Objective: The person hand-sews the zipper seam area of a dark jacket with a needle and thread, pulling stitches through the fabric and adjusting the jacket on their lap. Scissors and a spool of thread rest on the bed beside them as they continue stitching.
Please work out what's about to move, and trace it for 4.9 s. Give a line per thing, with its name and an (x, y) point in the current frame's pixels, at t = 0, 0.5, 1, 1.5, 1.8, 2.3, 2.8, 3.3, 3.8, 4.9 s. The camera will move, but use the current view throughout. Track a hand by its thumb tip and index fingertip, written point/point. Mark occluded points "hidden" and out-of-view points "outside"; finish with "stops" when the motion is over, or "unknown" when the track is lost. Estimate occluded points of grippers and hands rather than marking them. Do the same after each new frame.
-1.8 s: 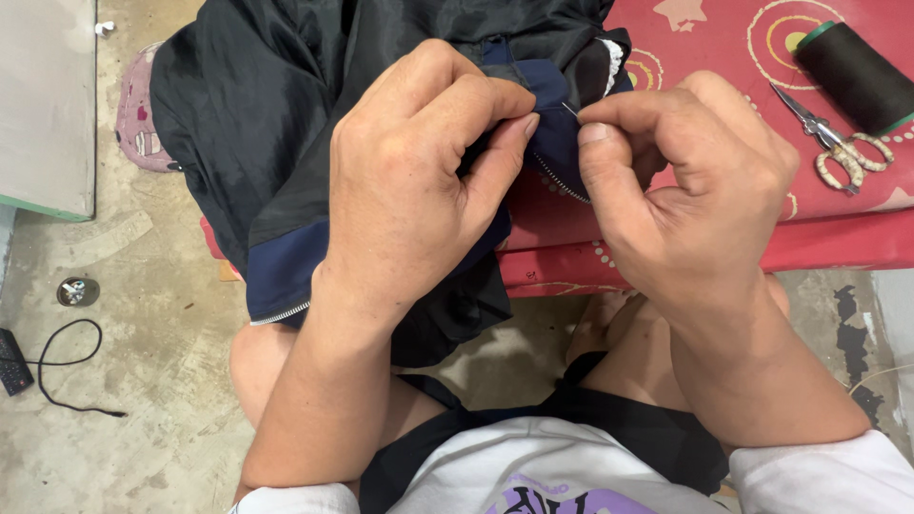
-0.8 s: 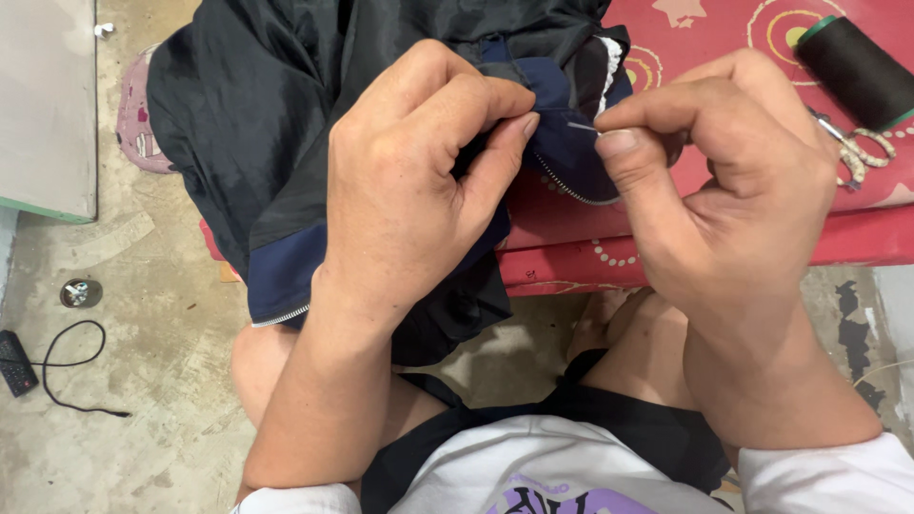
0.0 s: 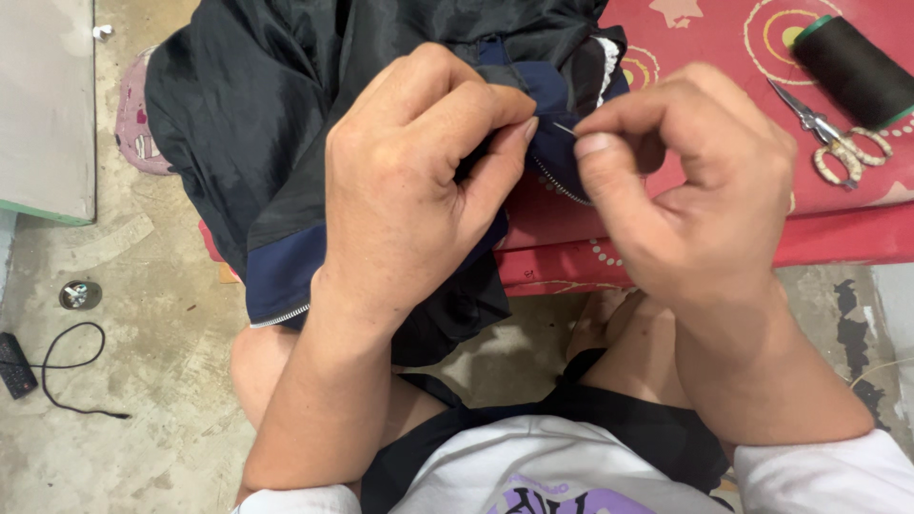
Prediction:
left hand: (527, 125)/(512, 120) (526, 124)/(521, 109) (526, 124)/(521, 116) (533, 124)/(531, 110) (526, 117)/(524, 100) (531, 123)/(531, 103) (532, 124)/(532, 105) (536, 126)/(530, 116) (533, 128)/(533, 120) (549, 123)/(533, 117)
right hand: (595, 132)/(603, 135) (590, 107)/(594, 107) (570, 124)/(578, 119) (565, 104)/(580, 111) (604, 144)/(615, 136) (597, 142)/(600, 151) (593, 144)/(593, 148) (594, 137)/(594, 140) (598, 139)/(594, 143) (593, 128)/(599, 132)

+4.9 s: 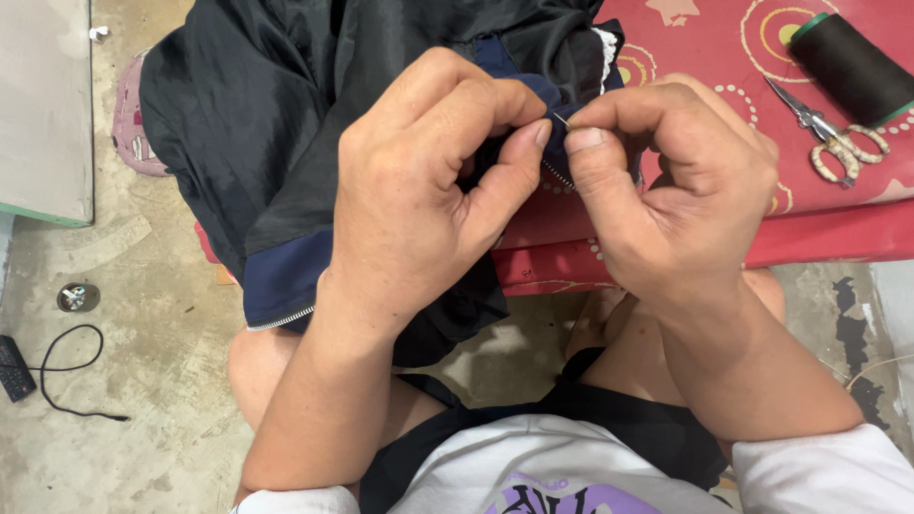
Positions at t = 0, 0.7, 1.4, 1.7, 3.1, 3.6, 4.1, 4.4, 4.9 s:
left hand: (544, 123)/(529, 117) (549, 134)/(535, 127) (544, 127)/(529, 121) (530, 128)/(521, 117) (535, 125)/(525, 108) (533, 139)/(530, 126) (543, 135)/(536, 110) (548, 130)/(534, 118) (554, 127)/(535, 123)
right hand: (589, 127)/(595, 132) (588, 123)/(592, 133) (586, 129)/(587, 133) (582, 135)/(586, 136) (585, 140)/(583, 139) (580, 138)/(577, 129) (596, 137)/(590, 136) stops

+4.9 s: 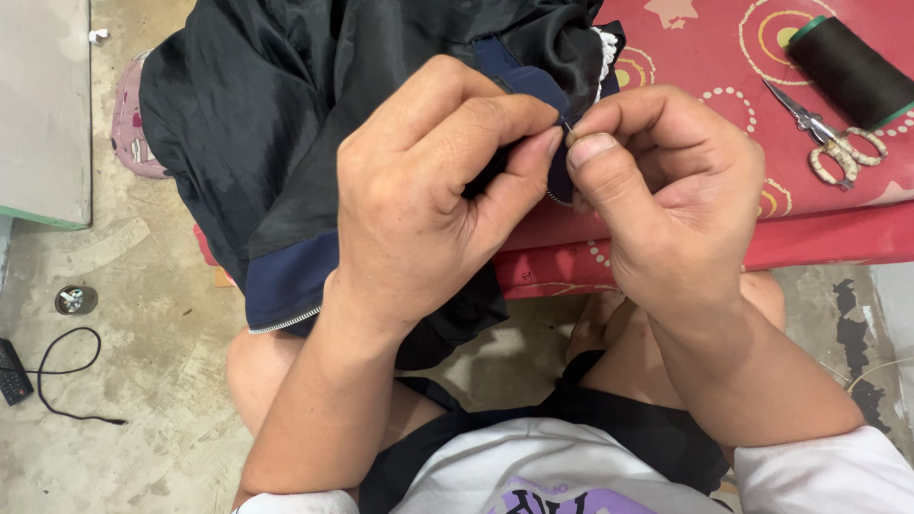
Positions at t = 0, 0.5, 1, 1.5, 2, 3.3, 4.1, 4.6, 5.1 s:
sewing needle with black thread: (568, 126) (568, 127) (569, 128) (571, 128) (571, 127) (574, 125) (574, 133) (547, 78) hidden
left hand: (554, 129)/(535, 125) (537, 136)/(536, 120) (537, 139)/(537, 117) (538, 141)/(539, 125) (536, 136)/(537, 119) (551, 140)/(540, 127) (560, 122)/(542, 109) (547, 116)/(538, 95) (526, 107)/(516, 103)
right hand: (589, 142)/(587, 141) (590, 140)/(584, 139) (592, 143)/(587, 145) (587, 139)/(585, 138) (595, 145)/(587, 142) (588, 136)/(587, 135) (581, 89)/(585, 83) (563, 41)/(558, 73) outside

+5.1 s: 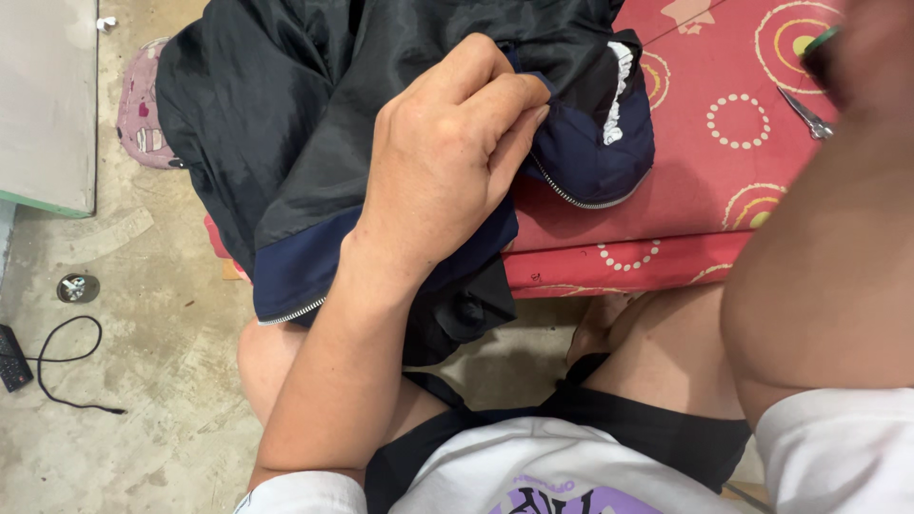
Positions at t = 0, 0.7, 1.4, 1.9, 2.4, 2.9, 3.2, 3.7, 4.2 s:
left hand: (539, 108)/(530, 104) (522, 95)/(517, 78) (508, 76)/(498, 75) (503, 73)/(496, 66) (500, 75)/(494, 73) (520, 93)/(514, 76) (487, 125)/(459, 123) (518, 153)/(513, 161) (429, 185)/(453, 226)
right hand: outside/(732, 5) (597, 153)/(635, 107) (535, 391)/(520, 332) (628, 357)/(599, 257) (715, 192)/(761, 84) (561, 100)/(569, 87) (553, 80)/(558, 91) (570, 90)/(568, 97) (579, 62)/(564, 70)

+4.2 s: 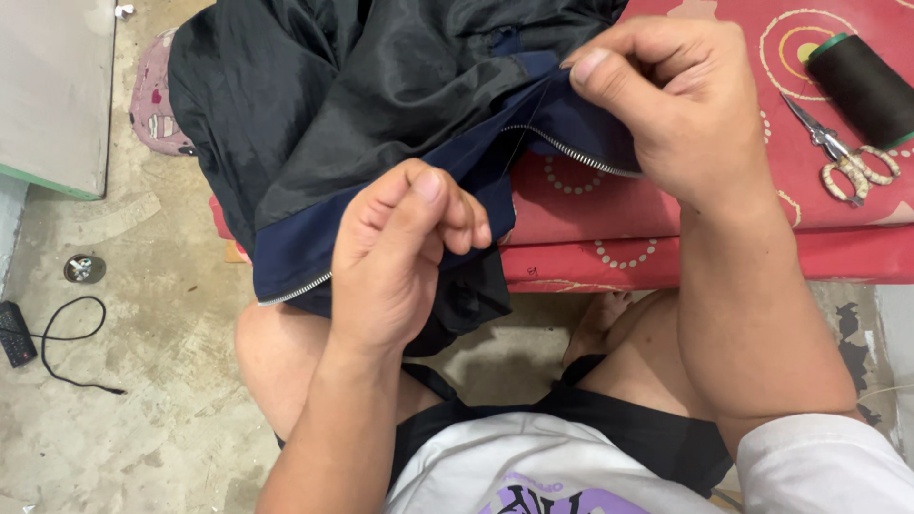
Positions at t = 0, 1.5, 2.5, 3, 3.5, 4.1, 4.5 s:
left hand: (430, 174)/(453, 216) (430, 193)/(447, 197) (520, 141)/(517, 98) (505, 125)/(501, 108) (505, 122)/(503, 105) (509, 124)/(507, 107) (522, 120)/(519, 89)
right hand: (584, 60)/(569, 67) outside/(760, 51) outside unknown

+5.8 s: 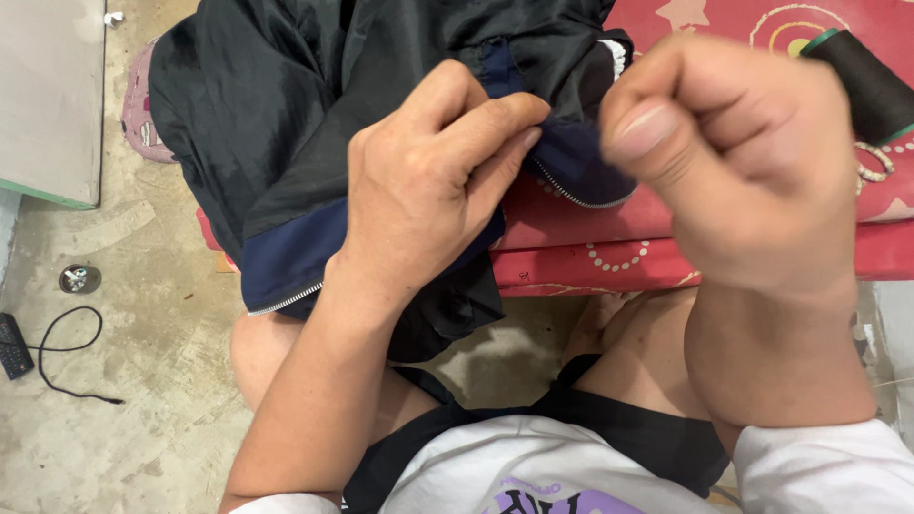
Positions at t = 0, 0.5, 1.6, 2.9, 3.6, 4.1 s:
dark jacket with navy trim and zipper: (364, 120) (365, 119) (385, 130) stops
left hand: (532, 130)/(527, 116) (524, 135)/(514, 87) (550, 93)/(539, 27) outside outside outside
right hand: (611, 127)/(617, 168) (579, 177)/(592, 166) (652, 40)/(640, 58) (601, 47)/(601, 13) (609, 21)/(589, 47) outside

